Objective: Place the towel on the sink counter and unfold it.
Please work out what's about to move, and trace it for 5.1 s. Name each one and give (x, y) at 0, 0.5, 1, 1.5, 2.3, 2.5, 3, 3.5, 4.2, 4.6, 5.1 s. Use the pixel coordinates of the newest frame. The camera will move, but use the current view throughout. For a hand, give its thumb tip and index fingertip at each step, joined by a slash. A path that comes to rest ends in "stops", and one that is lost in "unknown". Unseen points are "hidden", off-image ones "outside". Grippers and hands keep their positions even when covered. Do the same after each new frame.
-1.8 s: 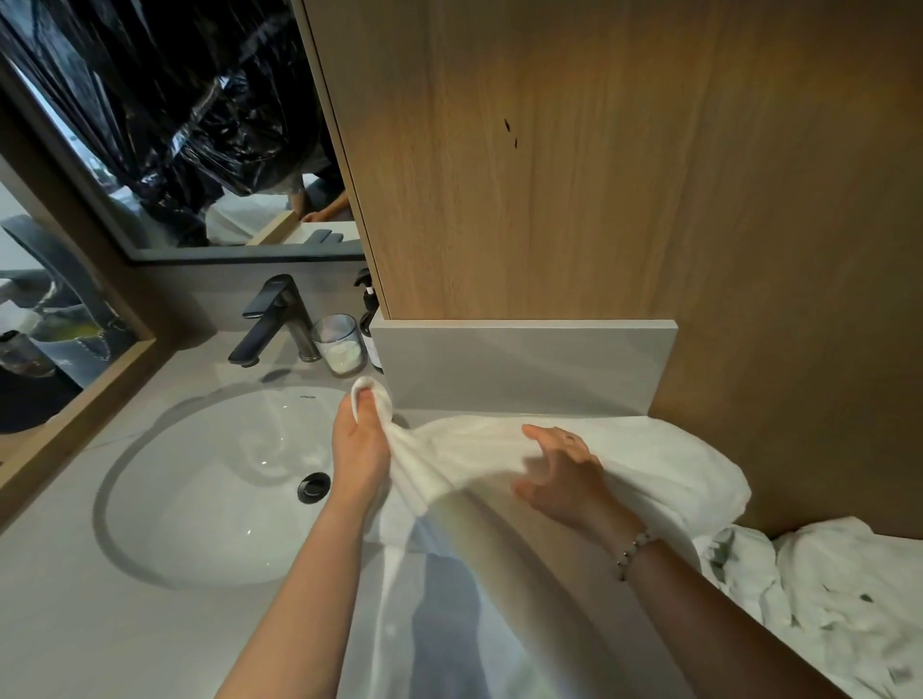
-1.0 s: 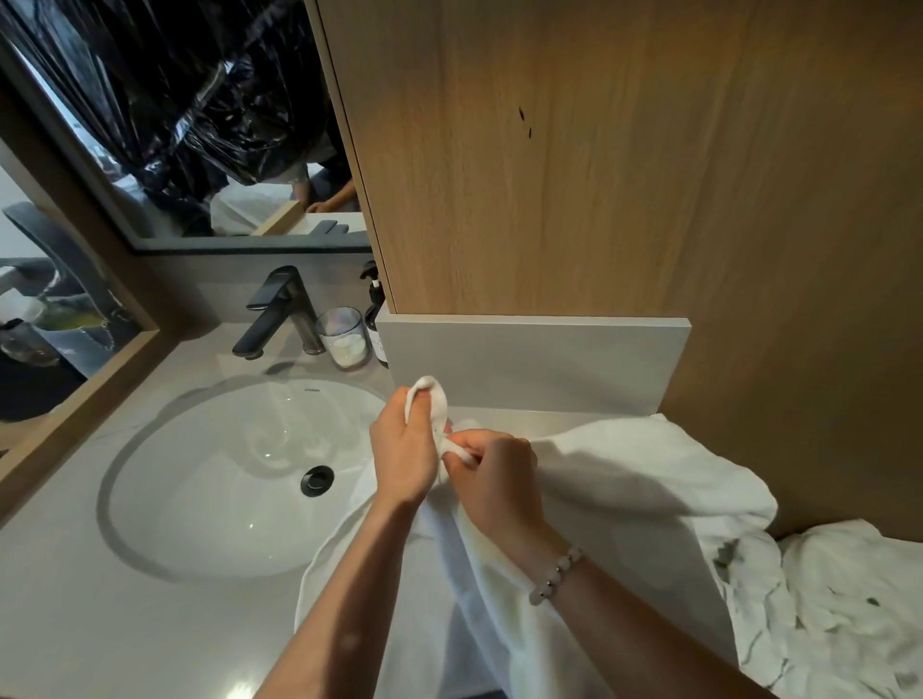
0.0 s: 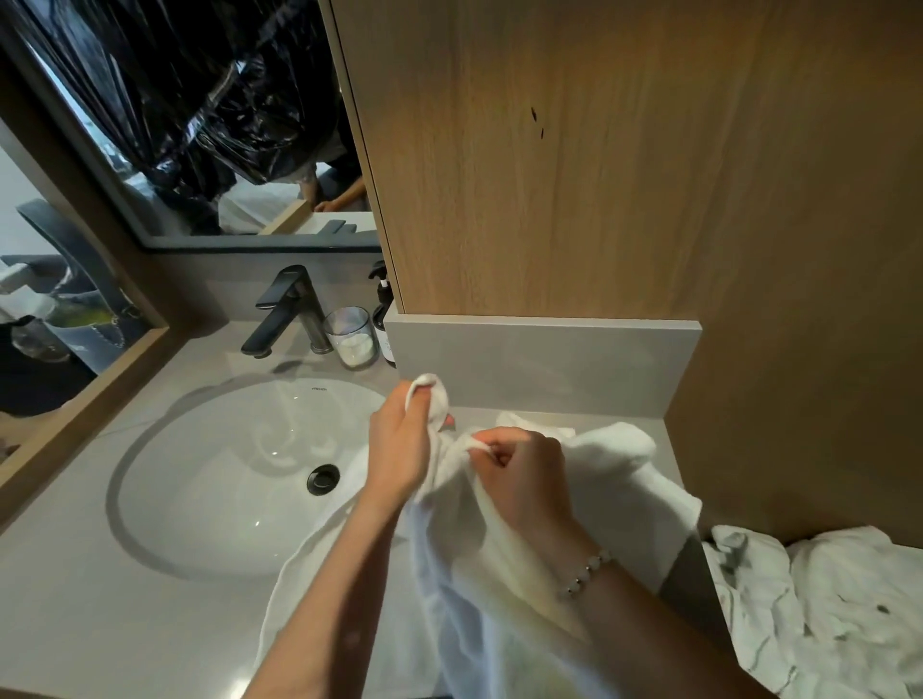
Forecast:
white towel: (490, 569) (485, 567) (492, 543) (479, 533) (484, 525) (493, 535) (491, 539) (501, 520) (564, 521) (614, 554) (681, 614)
left hand: (423, 382)/(444, 392) (474, 417)/(465, 411) (440, 423)/(439, 399) (417, 416)/(416, 393) (420, 344)/(436, 376) (474, 351)/(483, 371) (514, 379)/(490, 365) (415, 353)/(415, 334) (505, 462)/(491, 472) (539, 472)/(517, 443) (549, 552)/(532, 524)
right hand: (474, 444)/(463, 445) (486, 440)/(473, 427) (551, 433)/(560, 425) (536, 434)/(535, 427) (512, 342)/(537, 378) (491, 355)/(484, 381) (503, 337)/(512, 384) (532, 381)/(527, 397) (700, 391)/(689, 398) (822, 392)/(817, 401) (850, 396)/(827, 415)

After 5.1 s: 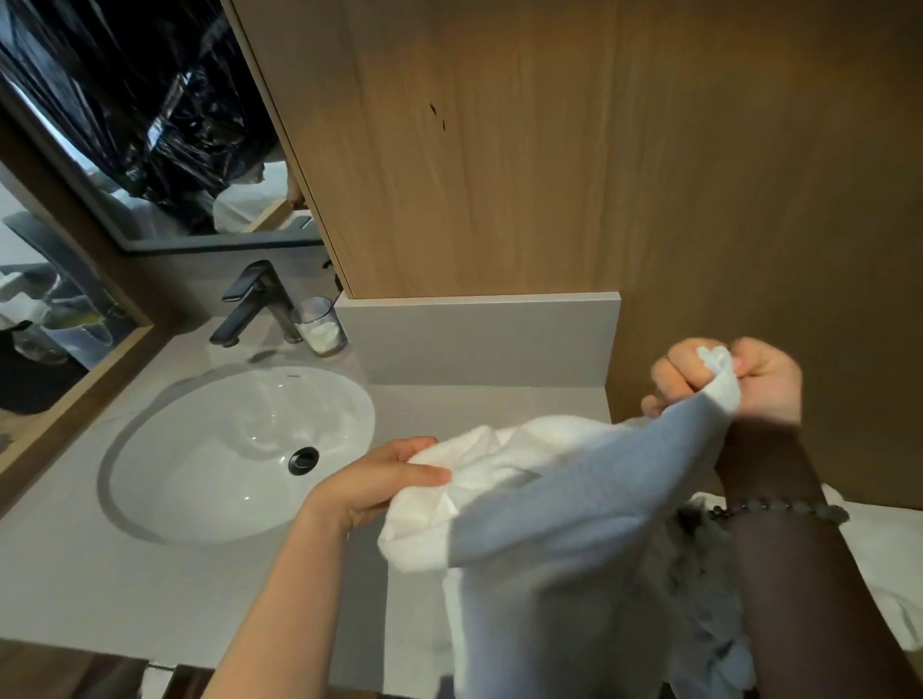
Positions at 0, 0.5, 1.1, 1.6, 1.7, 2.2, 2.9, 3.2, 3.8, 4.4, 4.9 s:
white towel: (555, 540) outside outside outside outside (496, 630) (481, 507) (487, 494) (493, 489) (479, 497) (477, 508)
left hand: (453, 497)/(450, 477) (350, 533)/(359, 562) outside outside outside (299, 473)/(292, 487) (366, 396)/(368, 391) (376, 388)/(363, 378) (383, 389)/(370, 381) (457, 419)/(438, 390) (456, 430)/(443, 400)
right hand: (697, 346)/(675, 363) (877, 588)/(872, 564) outside outside outside (709, 449)/(693, 457) (618, 396)/(610, 387) (614, 391)/(608, 384) (604, 388)/(624, 376) (479, 423)/(519, 393) (461, 440)/(473, 408)

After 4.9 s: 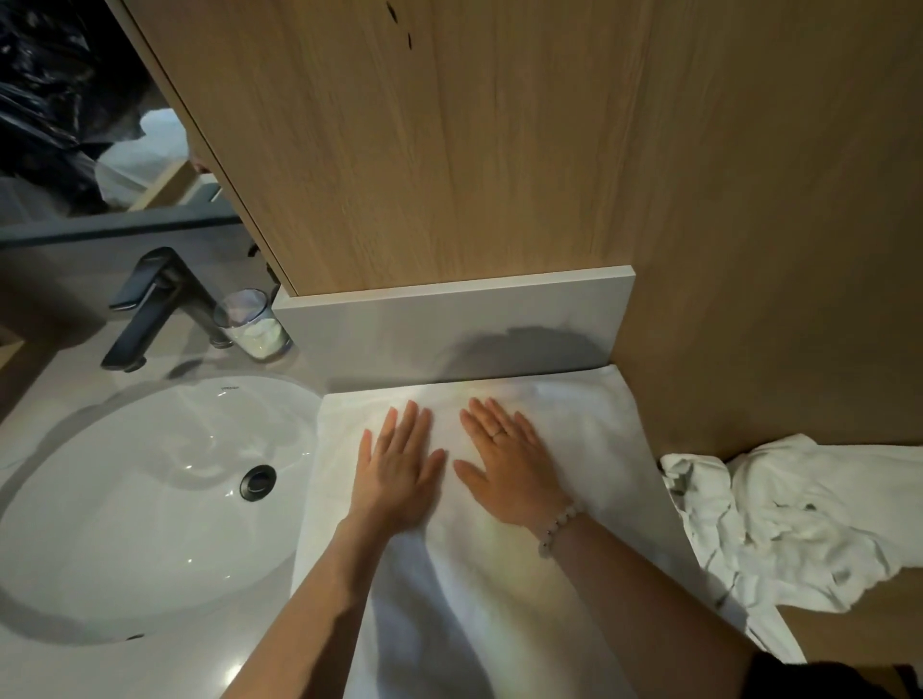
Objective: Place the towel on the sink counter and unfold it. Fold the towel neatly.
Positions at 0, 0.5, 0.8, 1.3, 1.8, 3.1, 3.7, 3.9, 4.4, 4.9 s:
white towel: (483, 533) (486, 556) (495, 568) (496, 569) (492, 586) (501, 641) (506, 637) (510, 637) (512, 666) (507, 649)
left hand: (449, 447)/(423, 404) (429, 453)/(405, 415) (456, 515)/(428, 468) (451, 528)/(423, 480) (448, 640)/(430, 569) outside outside outside outside outside
right hand: (457, 459)/(461, 412) (501, 471)/(512, 417) (480, 528)/(487, 480) (555, 561)/(558, 478) (507, 661)/(511, 577) outside outside outside outside outside

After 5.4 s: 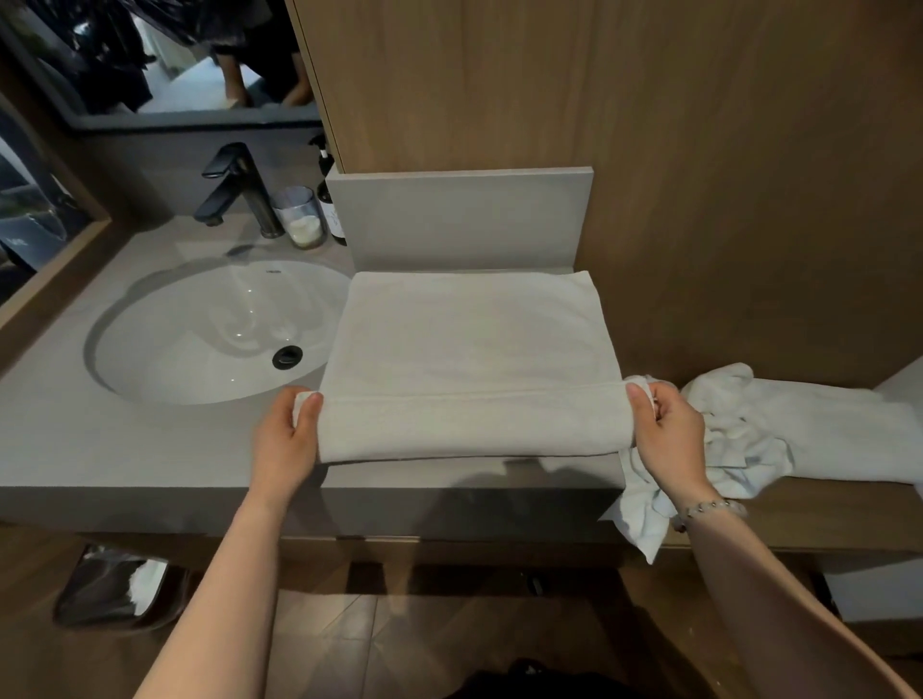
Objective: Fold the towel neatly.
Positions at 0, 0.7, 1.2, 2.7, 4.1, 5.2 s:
white towel: (473, 368) (472, 355) (476, 353) (473, 349) (470, 367) (476, 353)
left hand: (316, 392)/(321, 401) (331, 347)/(322, 372) (342, 341)/(326, 363) (457, 388)/(436, 349) (354, 299)/(340, 297) (334, 275)/(345, 281)
right hand: (632, 385)/(630, 409) (612, 340)/(624, 356) (608, 343)/(625, 358) (477, 383)/(489, 347) (580, 297)/(598, 282) (580, 237)/(580, 256)

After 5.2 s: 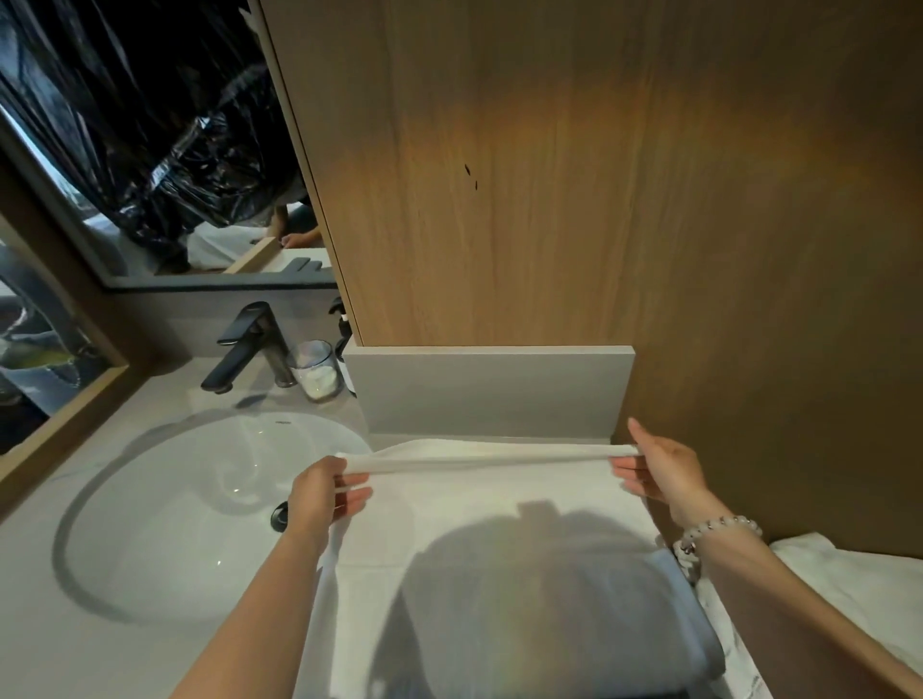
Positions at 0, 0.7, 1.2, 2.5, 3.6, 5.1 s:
white towel: (505, 569) (512, 606) (507, 613) (513, 635) (508, 631) (669, 423)
left hand: (342, 460)/(355, 466) (336, 599)/(344, 566) (310, 640)/(335, 575) (351, 624)/(322, 555) (433, 603)/(379, 552) (604, 418)/(592, 418)
right hand: (624, 422)/(626, 443) (667, 575)/(659, 538) (673, 589)/(665, 564) (649, 609)/(651, 546) (580, 592)/(603, 532) (718, 404)/(699, 375)

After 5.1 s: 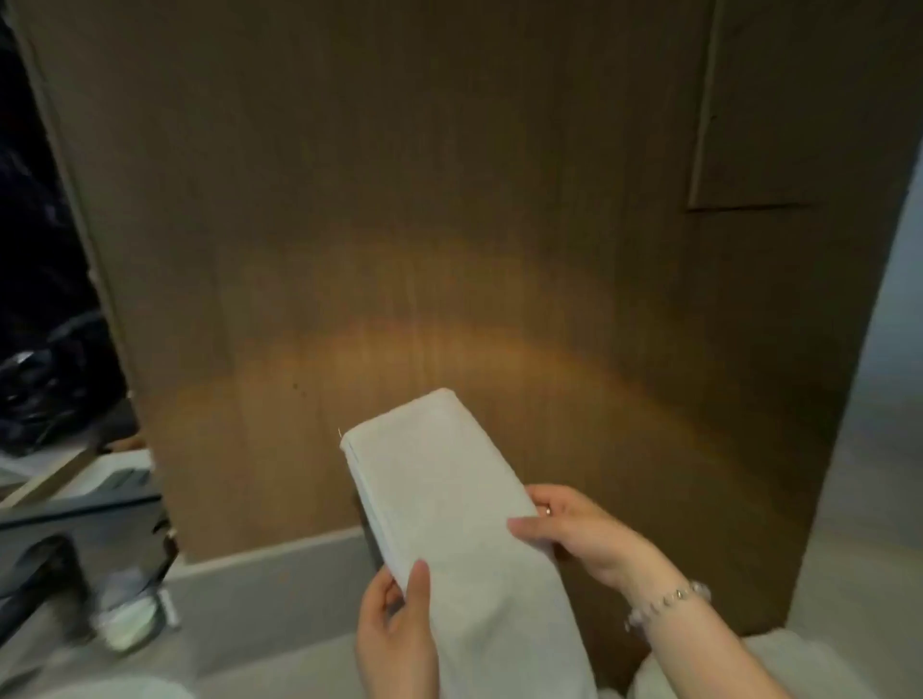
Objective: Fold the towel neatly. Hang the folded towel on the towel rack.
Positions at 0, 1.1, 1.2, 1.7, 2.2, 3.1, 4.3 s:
white towel: (473, 562) outside outside outside outside outside outside
left hand: (423, 571)/(416, 573) outside outside outside outside outside outside
right hand: (498, 537)/(491, 515) outside unknown

